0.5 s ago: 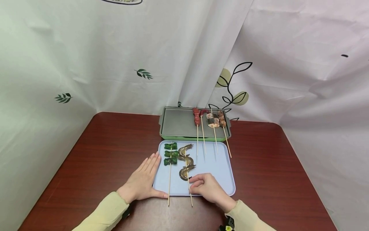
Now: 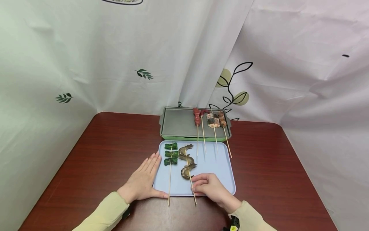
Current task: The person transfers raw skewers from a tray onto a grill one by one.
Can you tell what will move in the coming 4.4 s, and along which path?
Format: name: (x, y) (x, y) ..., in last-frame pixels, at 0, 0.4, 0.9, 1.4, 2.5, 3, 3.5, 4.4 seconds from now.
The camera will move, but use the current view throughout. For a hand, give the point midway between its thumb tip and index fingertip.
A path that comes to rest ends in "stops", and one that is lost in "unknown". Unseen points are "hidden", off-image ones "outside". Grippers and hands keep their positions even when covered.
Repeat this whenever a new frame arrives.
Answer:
shrimp skewer: (188, 164) (188, 163) (186, 163) (183, 152) (187, 119) (185, 123) stops
right hand: (189, 188) (189, 187) (188, 189) (187, 180) (186, 136) (183, 140) (186, 135) (180, 152)

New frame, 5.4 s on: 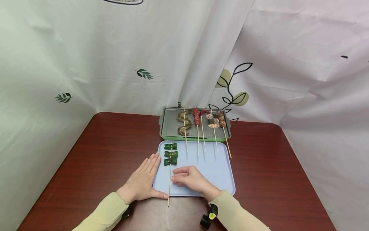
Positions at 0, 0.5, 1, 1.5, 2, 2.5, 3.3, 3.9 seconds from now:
green pepper skewer: (171, 159) (170, 159) (170, 159) (170, 157) (166, 150) (168, 126) (171, 116) (170, 121)
right hand: (169, 177) (165, 182) (166, 181) (166, 180) (166, 176) (167, 150) (167, 132) (166, 135)

